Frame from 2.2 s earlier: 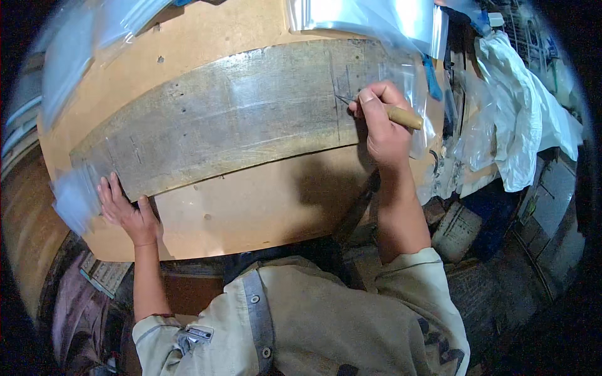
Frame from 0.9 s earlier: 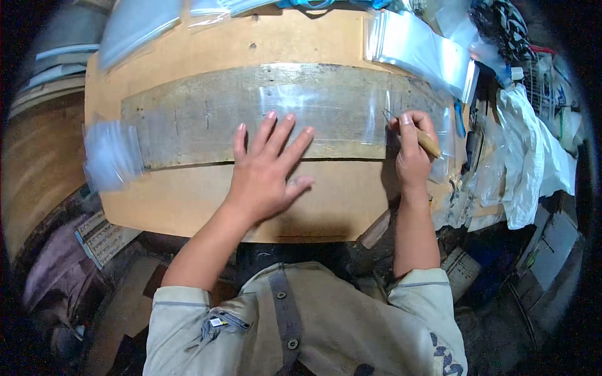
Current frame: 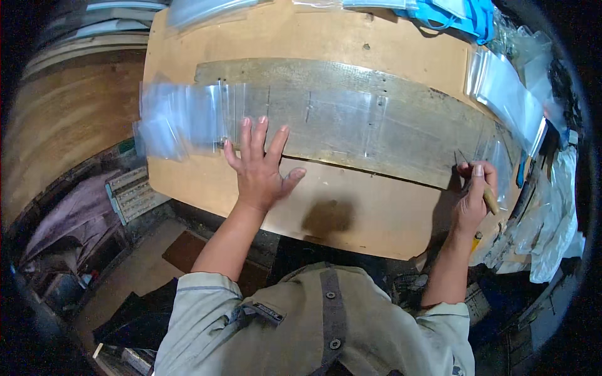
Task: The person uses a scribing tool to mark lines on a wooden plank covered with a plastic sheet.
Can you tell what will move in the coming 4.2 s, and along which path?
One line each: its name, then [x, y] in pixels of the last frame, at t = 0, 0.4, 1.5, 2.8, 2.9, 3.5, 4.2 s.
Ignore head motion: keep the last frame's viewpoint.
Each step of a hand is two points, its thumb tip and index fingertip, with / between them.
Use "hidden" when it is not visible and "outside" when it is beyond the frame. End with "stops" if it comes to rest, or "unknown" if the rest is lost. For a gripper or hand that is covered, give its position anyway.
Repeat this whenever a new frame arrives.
wooden-handled scribing awl: [483, 187] [480, 177] [495, 185] [487, 182] [491, 177] [490, 183] [516, 195]
long clear plastic strip: [339, 122] [332, 115] [374, 120] [392, 126] [391, 128] [383, 114] [406, 126]
left hand: [304, 167]/[285, 126] [300, 165]/[275, 124] [292, 161]/[265, 121] [284, 154]/[262, 119] [285, 154]/[264, 118] [225, 147]/[205, 123] [335, 172]/[339, 133]
right hand: [479, 166]/[474, 165] [476, 156]/[471, 156] [489, 161]/[485, 162] [484, 161]/[477, 165] [486, 159]/[478, 163] [486, 162]/[480, 163] [516, 170]/[516, 167]

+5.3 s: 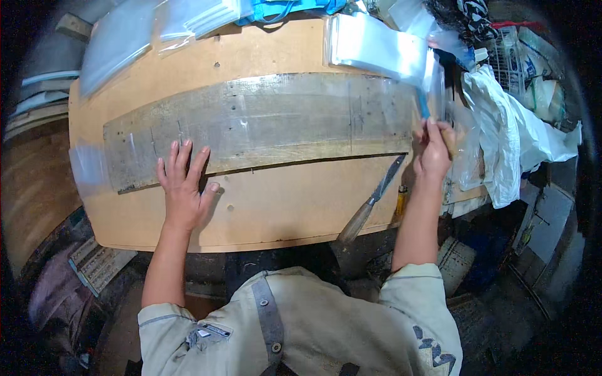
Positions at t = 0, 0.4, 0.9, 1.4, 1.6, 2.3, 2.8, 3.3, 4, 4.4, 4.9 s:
wooden-handled scribing awl: [446, 134] [403, 129] [402, 135] [399, 138] [396, 139] [393, 140] [388, 142] [388, 138] [379, 136] [380, 125] [350, 163]
long clear plastic strip: [277, 120] [251, 124] [224, 129] [216, 131] [214, 131] [212, 129] [233, 126] [263, 122] [263, 123] [259, 124] [254, 134]
left hand: [216, 182]/[204, 150] [214, 187]/[205, 152] [205, 189]/[188, 157] [200, 185]/[169, 157] [195, 187]/[164, 155] [197, 183]/[165, 151] [190, 181]/[158, 154] [183, 176]/[155, 152] unknown
right hand: [432, 120]/[437, 124] [395, 111]/[389, 105] [386, 114]/[378, 110] [390, 119]/[374, 115] [385, 120]/[370, 115] [382, 120]/[371, 116] [371, 118]/[371, 119] [373, 119]/[370, 123] [364, 118]/[361, 125] [365, 111]/[363, 120] [333, 149]/[335, 146]

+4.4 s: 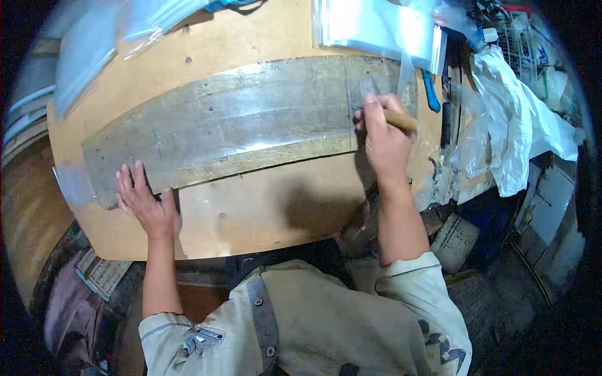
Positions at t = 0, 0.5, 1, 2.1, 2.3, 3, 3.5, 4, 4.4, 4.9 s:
wooden-handled scribing awl: [388, 116] [354, 162] [394, 168] [440, 99] [457, 143] [485, 181] [441, 124] [420, 88] [409, 99] [461, 119]
long clear plastic strip: [246, 120] [242, 132] [245, 127] [270, 123] [271, 124] [288, 139] [261, 133] [251, 129] [222, 135] [247, 126]
left hand: [167, 184]/[138, 161] [141, 191]/[116, 173] [213, 177]/[194, 144] [191, 188]/[170, 158] [190, 188]/[170, 158] [189, 189]/[169, 160] [186, 189]/[167, 160] [155, 195]/[138, 170] [162, 196]/[142, 169] [178, 188]/[156, 158]
right hand: [370, 100]/[368, 109] [334, 146]/[337, 142] [370, 126]/[366, 120] [414, 76]/[409, 77] [433, 108]/[425, 102] [468, 148]/[459, 147] [434, 117]/[428, 113] [402, 85]/[405, 81] [389, 98]/[398, 94] [442, 107]/[442, 109]

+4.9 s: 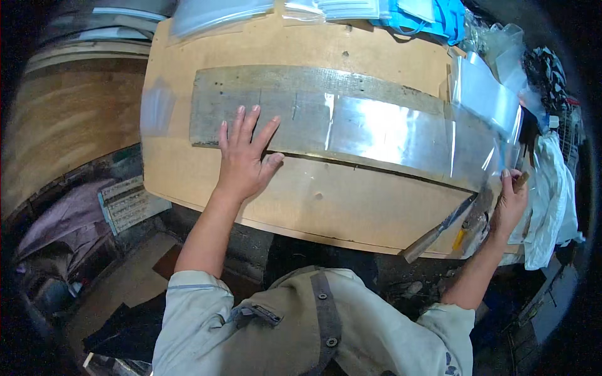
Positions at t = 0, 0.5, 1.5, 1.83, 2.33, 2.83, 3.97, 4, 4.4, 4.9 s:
wooden-handled scribing awl: [518, 184] [497, 179] [492, 135] [474, 118] [461, 102] [557, 154] [503, 165] [497, 160] [479, 166] [480, 168]
long clear plastic strip: [372, 130] [353, 123] [391, 132] [386, 128] [383, 125] [425, 136] [376, 131] [378, 130] [382, 125] [350, 123]
left hand: [282, 156]/[276, 120] [279, 151]/[270, 116] [295, 162]/[288, 125] [289, 158]/[286, 125] [290, 158]/[287, 125] [289, 157]/[290, 125] [289, 156]/[284, 124] [290, 157]/[285, 124] [284, 154]/[276, 121] [293, 160]/[280, 125]
right hand: [508, 171]/[507, 173] [485, 169]/[492, 168] [477, 130]/[482, 131] [464, 122]/[474, 124] [454, 107]/[460, 105] [545, 149]/[544, 145] [513, 156]/[495, 146] [507, 152]/[487, 143] [482, 157]/[467, 149] [484, 161]/[472, 152]

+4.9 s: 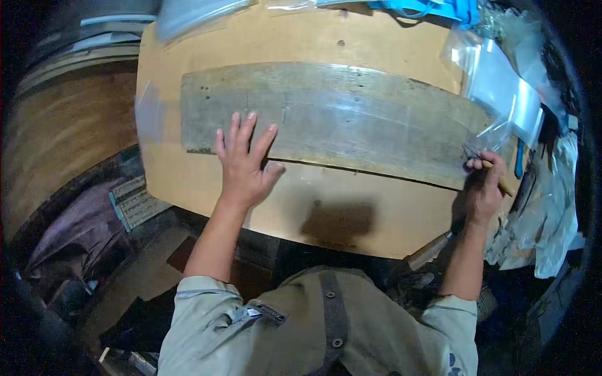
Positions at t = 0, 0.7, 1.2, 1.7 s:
wooden-handled scribing awl: [494, 172] [494, 163] [499, 166] [513, 184]
long clear plastic strip: [348, 122] [337, 117] [345, 116] [374, 129]
left hand: [289, 164]/[273, 127] [292, 158]/[266, 119] [295, 158]/[273, 117] [280, 154]/[257, 115]
right hand: [498, 164]/[485, 153] [500, 160]/[483, 145] [506, 165]/[490, 146] [507, 164]/[504, 154]

